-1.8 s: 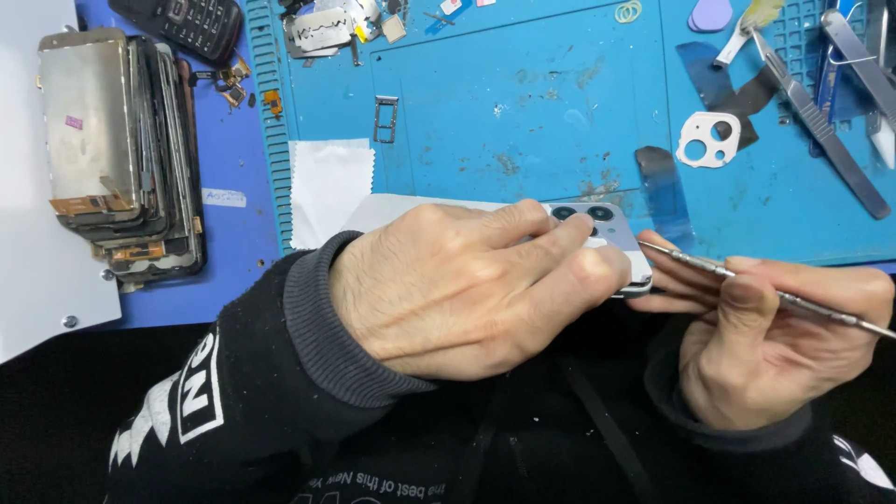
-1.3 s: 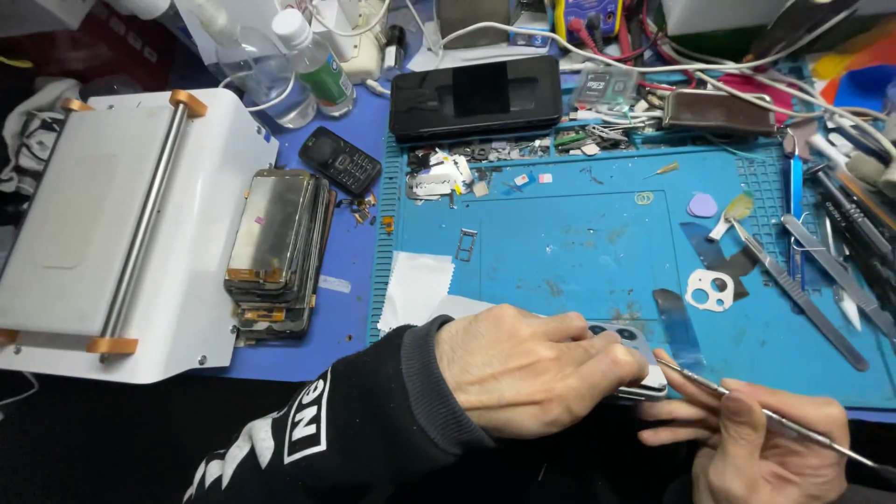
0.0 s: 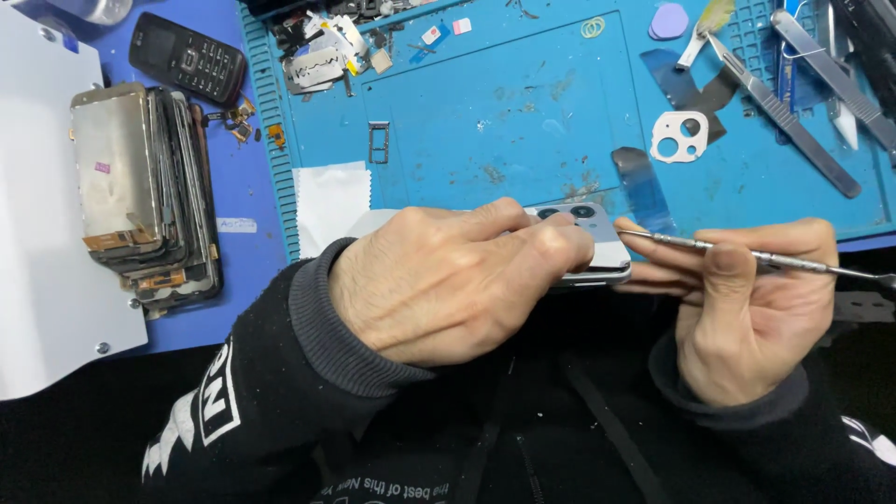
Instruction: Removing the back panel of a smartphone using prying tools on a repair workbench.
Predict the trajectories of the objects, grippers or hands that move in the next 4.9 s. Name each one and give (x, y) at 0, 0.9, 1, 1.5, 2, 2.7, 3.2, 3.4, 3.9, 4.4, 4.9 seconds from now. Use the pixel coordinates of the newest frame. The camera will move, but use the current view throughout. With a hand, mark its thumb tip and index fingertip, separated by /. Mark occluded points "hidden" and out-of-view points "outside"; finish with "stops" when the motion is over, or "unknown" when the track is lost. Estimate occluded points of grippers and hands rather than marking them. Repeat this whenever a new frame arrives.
white smartphone with three camera lenses: (525, 241) (519, 237) (517, 236) (515, 241) (515, 240) (501, 248) (506, 242) (504, 241) (505, 241) (508, 245) (510, 247)
thin metal pry tool: (763, 258) (749, 267) (748, 288) (741, 258) (742, 261) (744, 256) (756, 275) (756, 280) (733, 279) (734, 259) (762, 246)
left hand: (542, 270)/(573, 230) (538, 269)/(572, 231) (540, 269)/(571, 233) (542, 266)/(570, 231) (542, 269)/(567, 237) (537, 288)/(565, 248) (536, 281)/(569, 235) (537, 279)/(567, 231) (537, 283)/(566, 239) (542, 283)/(575, 243) (534, 267)/(583, 205)
right hand: (727, 241)/(728, 233) (706, 245)/(710, 247) (694, 255)/(707, 255) (700, 237)/(703, 238) (696, 235)/(689, 233) (746, 242)/(721, 238) (770, 275)/(750, 265) (784, 277)/(755, 271) (707, 262)/(706, 239) (694, 233)/(706, 238) (738, 229)/(722, 231)

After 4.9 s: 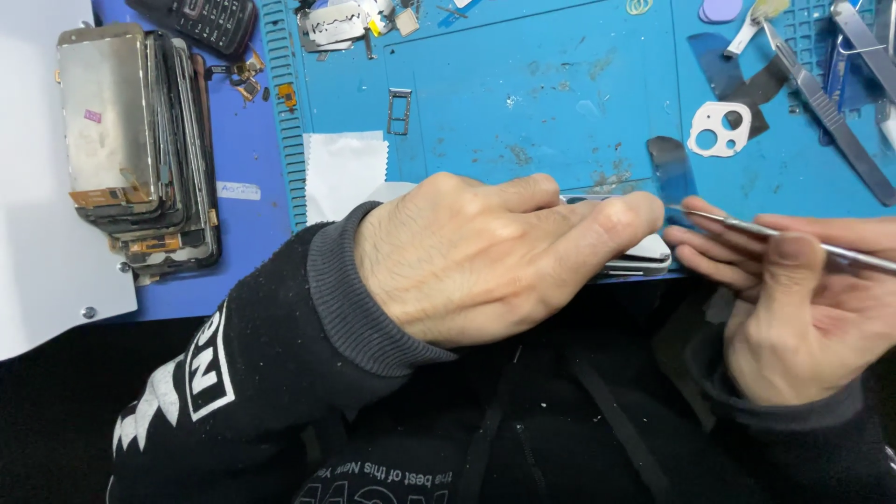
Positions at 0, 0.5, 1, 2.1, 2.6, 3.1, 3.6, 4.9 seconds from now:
white smartphone with three camera lenses: (557, 230) (551, 220) (537, 220) (603, 248) (616, 236) (621, 242) (616, 236) (609, 227)
thin metal pry tool: (812, 246) (751, 367) (746, 326) (722, 354) (704, 355) (704, 362) (699, 365) (754, 362)
left hand: (581, 253)/(648, 189) (591, 244)/(576, 195) (553, 225)/(521, 235) (534, 251)/(619, 112) (573, 235)/(641, 116) (576, 256)/(647, 160) (551, 267)/(644, 170) (563, 222)/(613, 144)
right hand: (791, 226)/(766, 227) (754, 385)/(803, 350) (701, 293)/(741, 279) (630, 281)/(656, 285) (636, 275)/(646, 280) (640, 279)/(638, 270) (650, 292)/(640, 270) (646, 260)/(640, 255)

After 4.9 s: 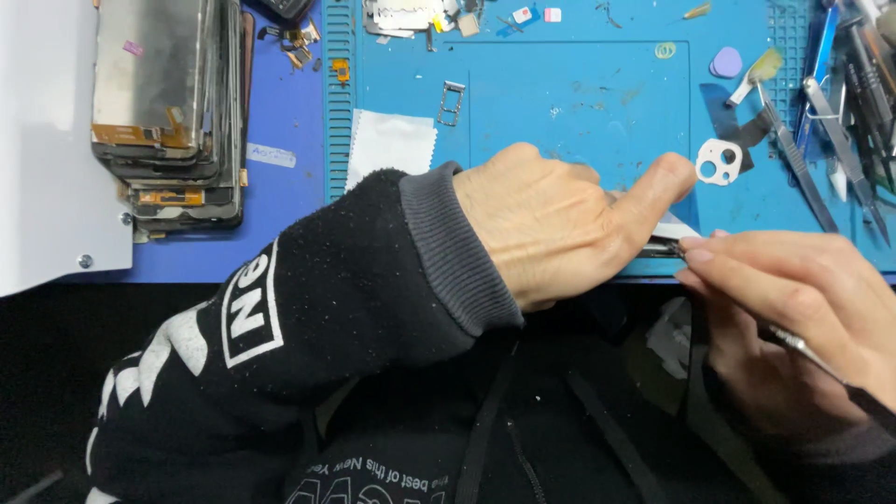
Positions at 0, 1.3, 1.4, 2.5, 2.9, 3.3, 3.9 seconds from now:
white smartphone with three camera lenses: (662, 234) (663, 237) (673, 247) (658, 236) (650, 241) (648, 245) (627, 248)
thin metal pry tool: (784, 337) (703, 343) (746, 346) (801, 389) (799, 369) (773, 361) (770, 380)
left hand: (624, 228)/(670, 170) (640, 250)/(678, 199) (640, 249)/(678, 200) (615, 239)/(655, 188) (609, 239)/(650, 190) (612, 239)/(651, 187) (609, 269)/(657, 157)
right hand: (687, 264)/(695, 251) (688, 275)/(678, 251) (690, 272)/(692, 257) (705, 270)/(730, 268) (705, 278)/(717, 261) (711, 286)/(695, 261) (711, 300)/(705, 277)

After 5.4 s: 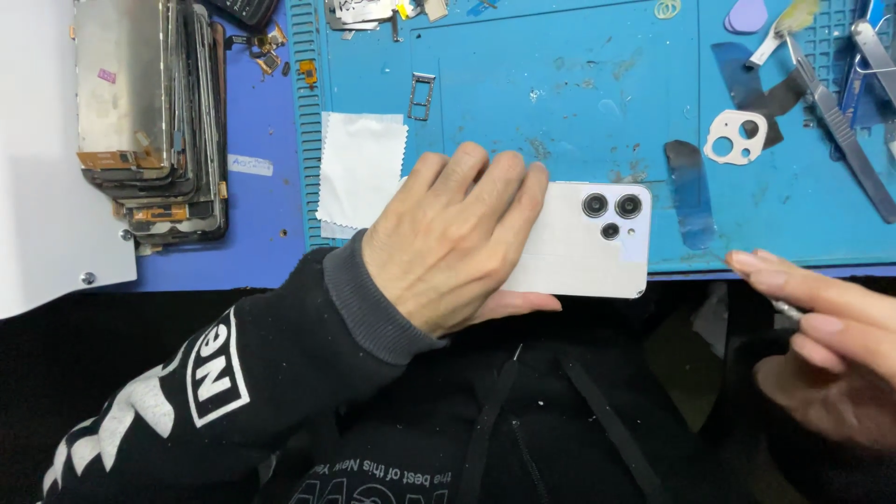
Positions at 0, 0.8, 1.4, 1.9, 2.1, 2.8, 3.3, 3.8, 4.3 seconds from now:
white smartphone with three camera lenses: (553, 238) (549, 222) (538, 218) (539, 194) (542, 189) (547, 192) (545, 196) stops
thin metal pry tool: (801, 316) (793, 249) (819, 156) (659, 66) (649, 61) (635, 60) (706, 85) (687, 124) (675, 155)
left hand: (559, 309)/(530, 167) (528, 297)/(549, 143) (527, 286)/(538, 121) (501, 183)/(527, 125) (506, 185)/(532, 124) (512, 193)/(540, 131) (509, 192)/(544, 135) (507, 190)/(538, 145) (507, 194)/(536, 148)
right hand: (769, 323)/(823, 313) (833, 260)/(806, 252) (837, 123)/(785, 127) (676, 34)/(649, 53) (655, 34)/(631, 56) (630, 26)/(628, 79) (693, 145)/(671, 103) (695, 89)/(646, 131) (691, 151)/(669, 129)

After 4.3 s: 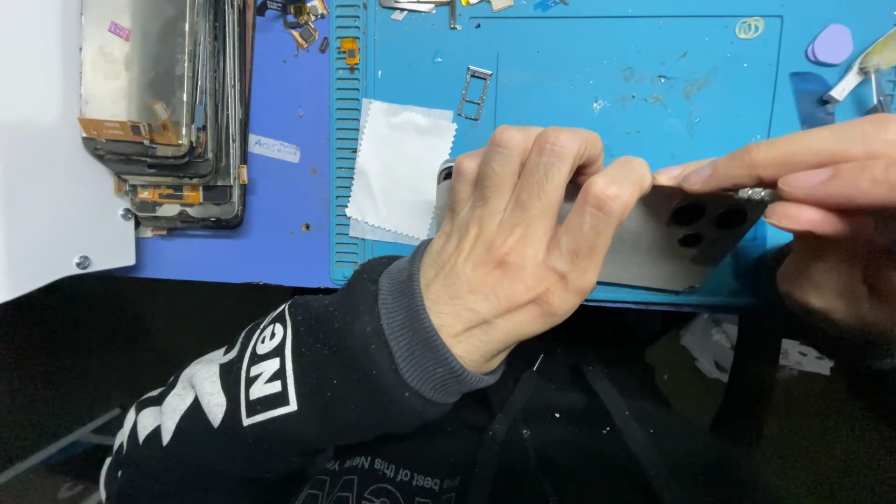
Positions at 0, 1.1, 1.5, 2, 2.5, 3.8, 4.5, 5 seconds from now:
white smartphone with three camera lenses: (619, 232) (624, 234) (621, 236) (622, 234) (633, 227) (660, 269) (642, 258) (642, 250)
thin metal pry tool: (777, 195) (778, 110) (771, 114) (812, 165) outside hidden hidden hidden
dark translucent plastic prying strip: (746, 230) (746, 230) (746, 230) (746, 230) (746, 230) outside hidden hidden
left hand: (575, 216)/(628, 175) (586, 214)/(637, 180) (581, 210)/(639, 169) (585, 195)/(637, 170) (587, 286)/(665, 166) (613, 316)/(698, 190) (604, 230)/(671, 168) (613, 223)/(668, 175)
right hand: (798, 193)/(775, 164) (749, 73)/(700, 129) (769, 74)/(714, 117) (779, 259)/(775, 187) outside outside (703, 201)/(702, 178) (705, 194)/(704, 177)

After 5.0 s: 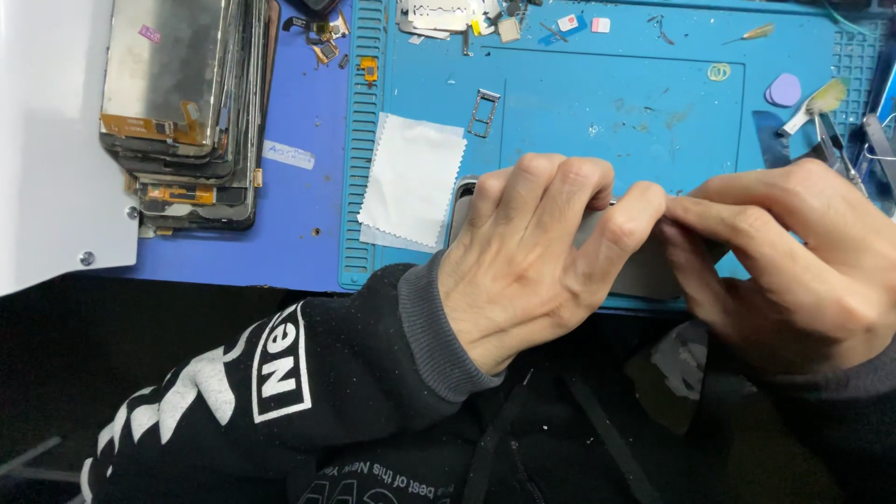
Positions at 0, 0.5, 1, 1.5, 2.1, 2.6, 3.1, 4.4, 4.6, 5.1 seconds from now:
dark translucent plastic prying strip: hidden hidden hidden hidden (720, 224) hidden hidden (671, 225) (689, 226) (695, 231)
left hand: (600, 234)/(649, 191) (601, 237)/(653, 195) (602, 237)/(655, 203) (601, 240)/(653, 203) (606, 245)/(659, 201) (602, 238)/(664, 201) (603, 243)/(666, 207) (591, 249)/(649, 209) (592, 246)/(642, 213) (599, 248)/(640, 214)
right hand: (673, 213)/(674, 197) (685, 227)/(668, 204) (693, 226)/(674, 203) (693, 229)/(666, 205) (669, 233)/(667, 140) (681, 207)/(689, 191) (688, 209)/(677, 188) (687, 223)/(690, 208) (690, 221)/(693, 207) (693, 223)/(699, 211)

